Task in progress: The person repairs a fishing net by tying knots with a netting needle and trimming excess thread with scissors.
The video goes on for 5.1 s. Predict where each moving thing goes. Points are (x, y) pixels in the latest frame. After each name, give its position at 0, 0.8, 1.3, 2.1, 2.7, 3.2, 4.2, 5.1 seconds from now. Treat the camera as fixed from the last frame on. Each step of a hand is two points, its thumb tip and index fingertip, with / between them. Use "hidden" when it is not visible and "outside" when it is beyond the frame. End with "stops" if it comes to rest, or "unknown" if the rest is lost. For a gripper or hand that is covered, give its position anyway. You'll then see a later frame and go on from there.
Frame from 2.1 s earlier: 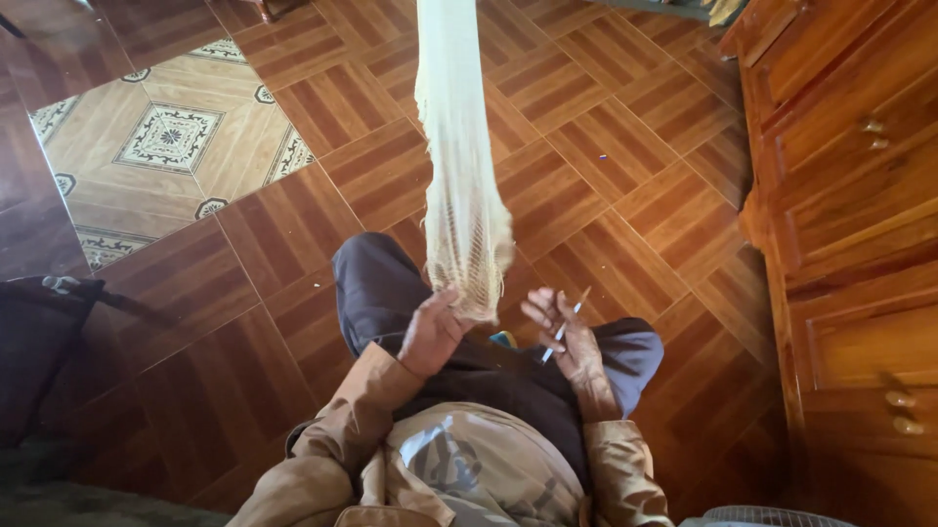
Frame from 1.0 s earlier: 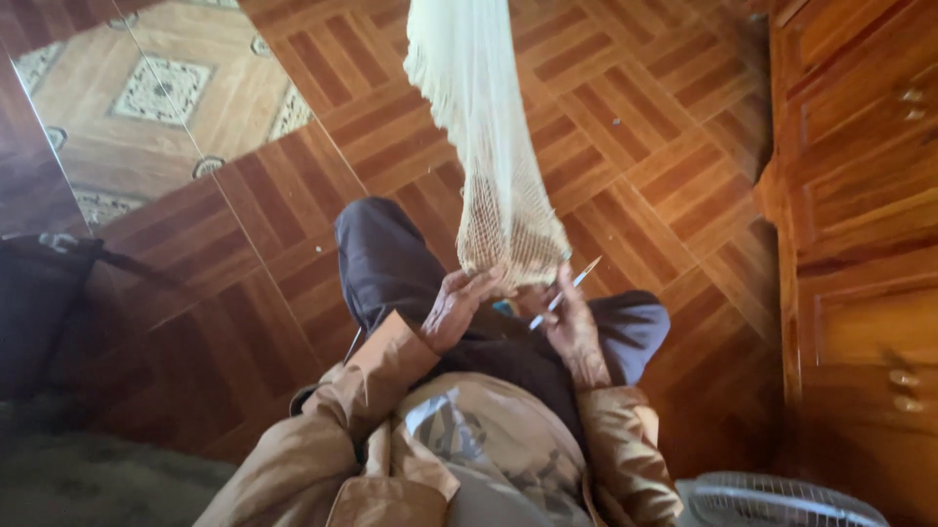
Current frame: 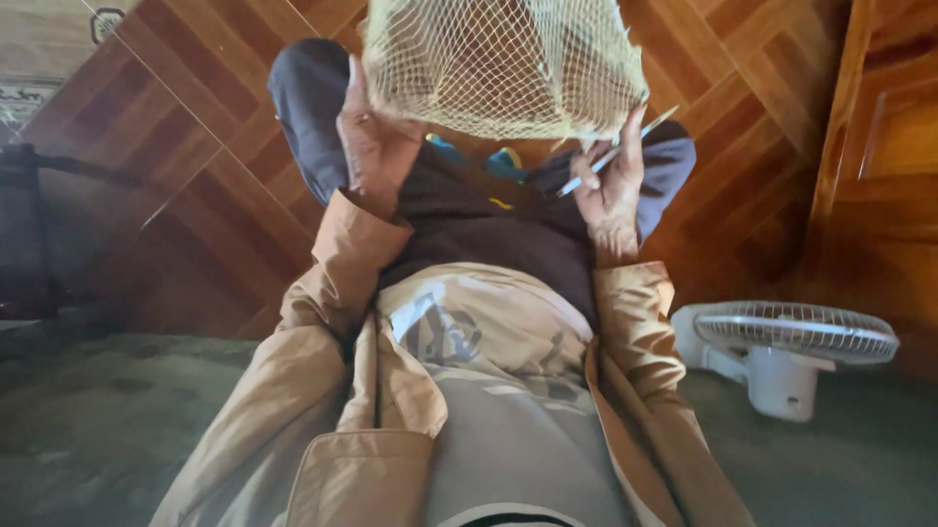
cream mesh fishing net: (503, 70) (493, 91) (489, 99) (489, 103) (490, 111) (500, 109) (573, 129) (573, 105)
slim netting needle with white thread: (616, 151) (611, 138) (606, 135) (590, 119) (571, 128) (584, 133) (573, 156) (607, 130)
left hand: (355, 65)/(391, 49) (358, 84)/(378, 73) (362, 80)/(385, 67) (391, 91)/(410, 71) (408, 93)/(426, 72) (412, 91)/(430, 87) (504, 199)/(502, 190) (496, 189)/(505, 182)
right hand: (641, 117)/(614, 101) (626, 106)/(605, 84) (629, 108)/(599, 80) (589, 90)/(570, 75) (559, 110)/(543, 88) (580, 91)/(561, 100) (607, 111)/(596, 107) (619, 98)/(601, 96)

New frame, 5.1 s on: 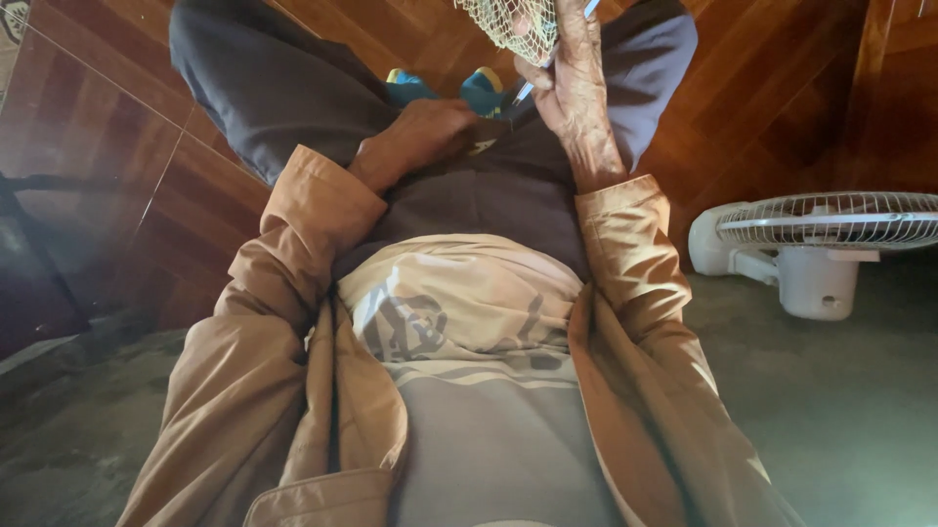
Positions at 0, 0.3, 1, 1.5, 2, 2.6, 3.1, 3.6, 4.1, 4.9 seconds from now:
cream mesh fishing net: (514, 25) (514, 28) (512, 31) (512, 31) (517, 33) (523, 32) (524, 36) (526, 40) (532, 44) (532, 47)
slim netting needle with white thread: (561, 47) (559, 50) (557, 54) (557, 56) (556, 67) stops
yellow-handled scissors: (484, 143) (480, 135) (479, 134) (486, 120) (490, 123) (489, 127) (494, 124) (491, 124) (482, 120) (484, 120)
left hand: (459, 140)/(468, 130) (460, 133)/(459, 122) (459, 129)/(457, 119) (471, 121)/(477, 104) (472, 124)/(484, 116) (470, 135)/(487, 121) (466, 140)/(486, 119) (467, 135)/(482, 123) (468, 122)/(469, 116) (468, 124)/(470, 108)
right hand: (567, 3)/(546, 4) (565, 0)/outside (563, 9)/outside (566, 12)/outside (569, 13)/outside (578, 11)/(550, 4) (572, 13)/(550, 5) (571, 13)/(545, 13) (573, 20)/(556, 16) (577, 23)/(568, 12)

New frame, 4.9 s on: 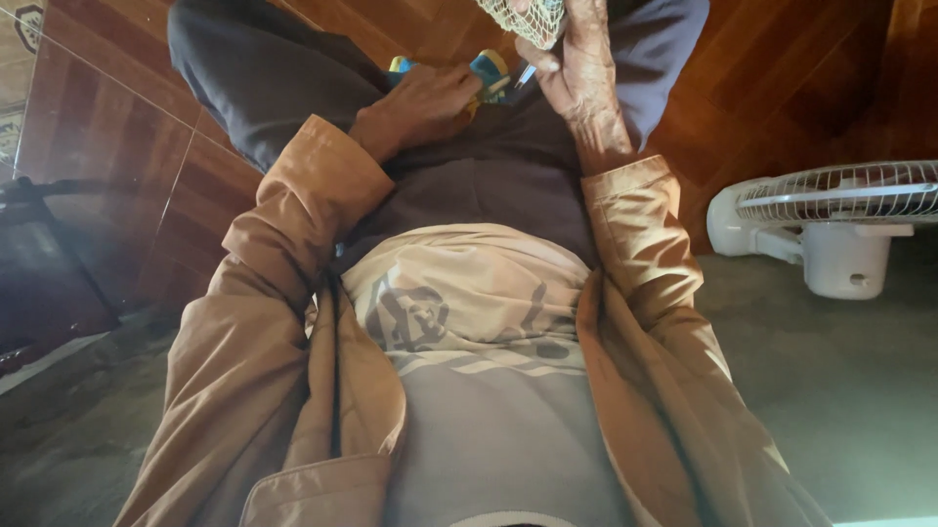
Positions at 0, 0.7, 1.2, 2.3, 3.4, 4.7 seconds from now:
yellow-handled scissors: (482, 100) (483, 103) (479, 103) (511, 133) (485, 142) (496, 74)
left hand: (467, 106)/(469, 88) (476, 103)/(481, 80) (462, 98)/(464, 98) (497, 144)/(506, 138) (467, 171)/(480, 135) (479, 103)/(501, 76)
right hand: outside outside outside (532, 42)/outside outside outside/(538, 0)

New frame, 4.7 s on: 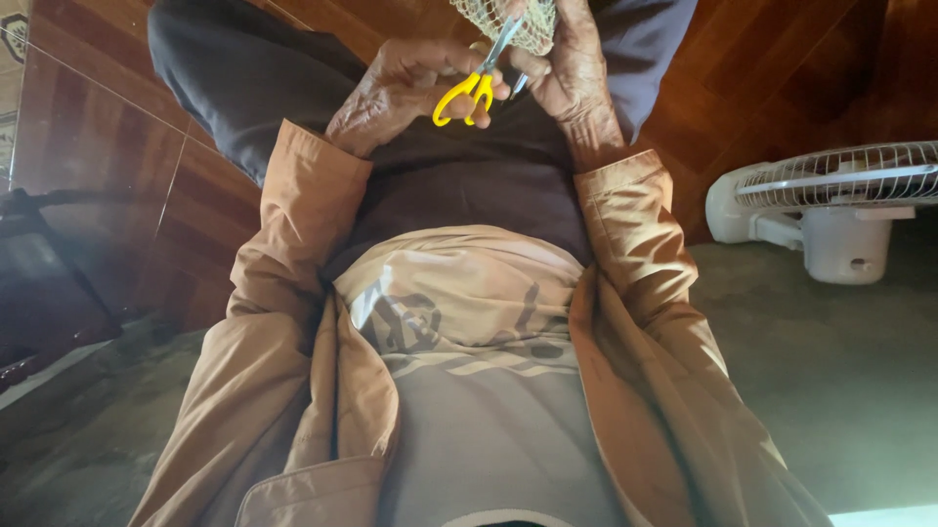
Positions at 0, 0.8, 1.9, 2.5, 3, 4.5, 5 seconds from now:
cream mesh fishing net: (507, 21) (514, 29) (503, 33) (503, 35) (505, 31) (530, 29) outside
slim netting needle with white thread: (544, 51) (542, 59) (535, 65) (533, 69) (536, 64) (538, 56) (566, 28)
yellow-handled scissors: (481, 73) (484, 73) (485, 70) (491, 70) (493, 66) (463, 128) (472, 131)
left hand: (465, 103)/(486, 75) (469, 112)/(487, 70) (479, 94)/(493, 71) (479, 104)/(499, 79) (479, 99)/(492, 78) (441, 131)/(450, 107) (437, 135)/(478, 104)
right hand: outside outside/(534, 6) (547, 4)/(526, 13) (549, 4)/(523, 17) outside/(519, 5) outside outside

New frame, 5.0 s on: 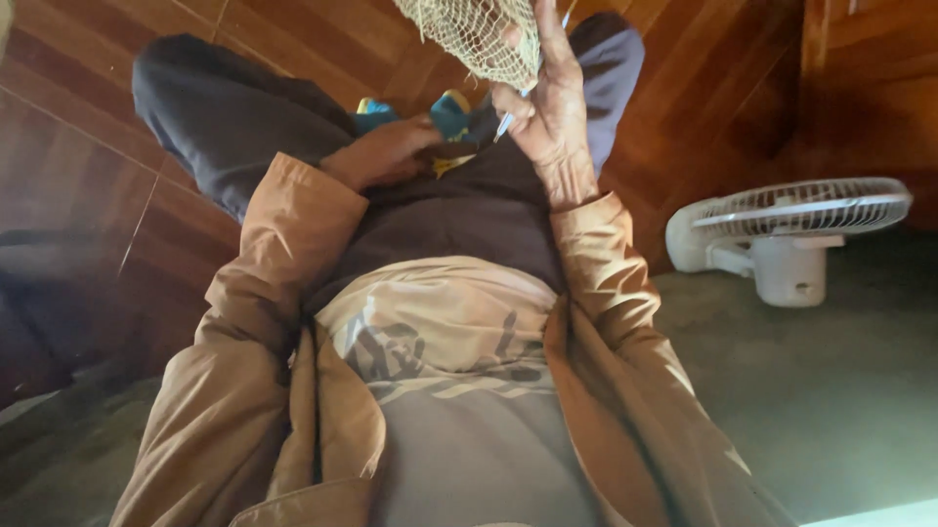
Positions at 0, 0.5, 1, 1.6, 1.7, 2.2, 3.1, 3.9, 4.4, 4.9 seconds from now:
cream mesh fishing net: (476, 34) (453, 19) (420, 44) (435, 54) stops
yellow-handled scissors: (451, 162) (443, 145) stops
left hand: (418, 165)/(456, 138) (380, 88)/(445, 81) (404, 111)/(382, 58) (403, 107)/(378, 78) (403, 107)/(381, 71) (401, 103)/(377, 80) (407, 100)/(386, 72) (409, 99)/(390, 67) stops
right hand: (550, 10)/outside (551, 17)/(498, 20) (527, 75)/(521, 18) (497, 103)/(545, 20) (491, 121)/(538, 21) (546, 39)/(507, 18) stops

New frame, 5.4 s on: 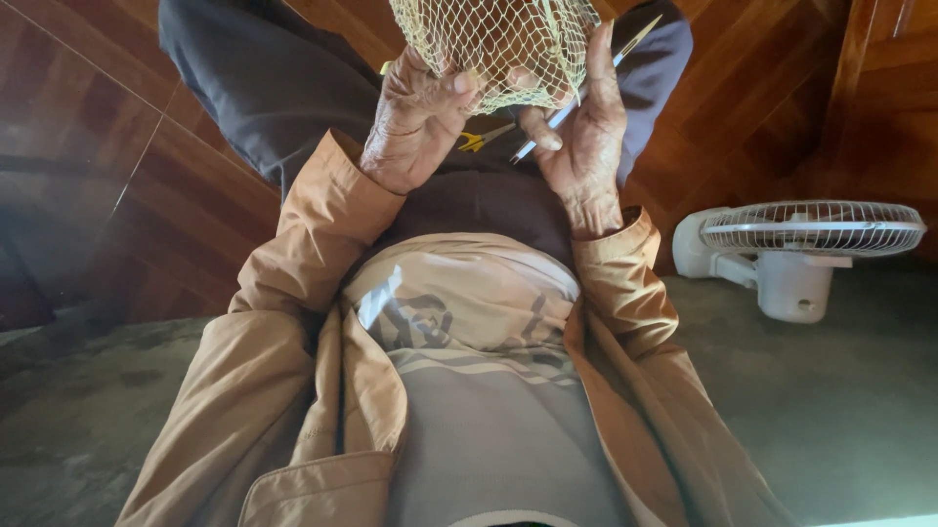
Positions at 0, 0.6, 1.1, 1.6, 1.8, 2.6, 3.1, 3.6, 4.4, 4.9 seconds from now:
cream mesh fishing net: (495, 48) (497, 50) (497, 52) (493, 50) (493, 50) (491, 51) (491, 53) (491, 52) (493, 51) (520, 41)
left hand: (465, 90)/(451, 62) (471, 88)/(461, 64) (467, 90)/(454, 62) (461, 84)/(450, 50) (461, 84)/(445, 53) (465, 87)/(451, 54) (465, 85)/(454, 50) (458, 84)/(441, 54) (461, 83)/(448, 54) (525, 143)/(523, 122)
right hand: (612, 45)/(569, 20) (610, 48)/(570, 23) (612, 45)/(565, 23) (607, 40)/(566, 13) (606, 42)/(569, 16) (606, 45)/(564, 25) (605, 45)/(565, 37) (606, 44)/(565, 40) (607, 42)/(561, 37) (604, 60)/(586, 14)

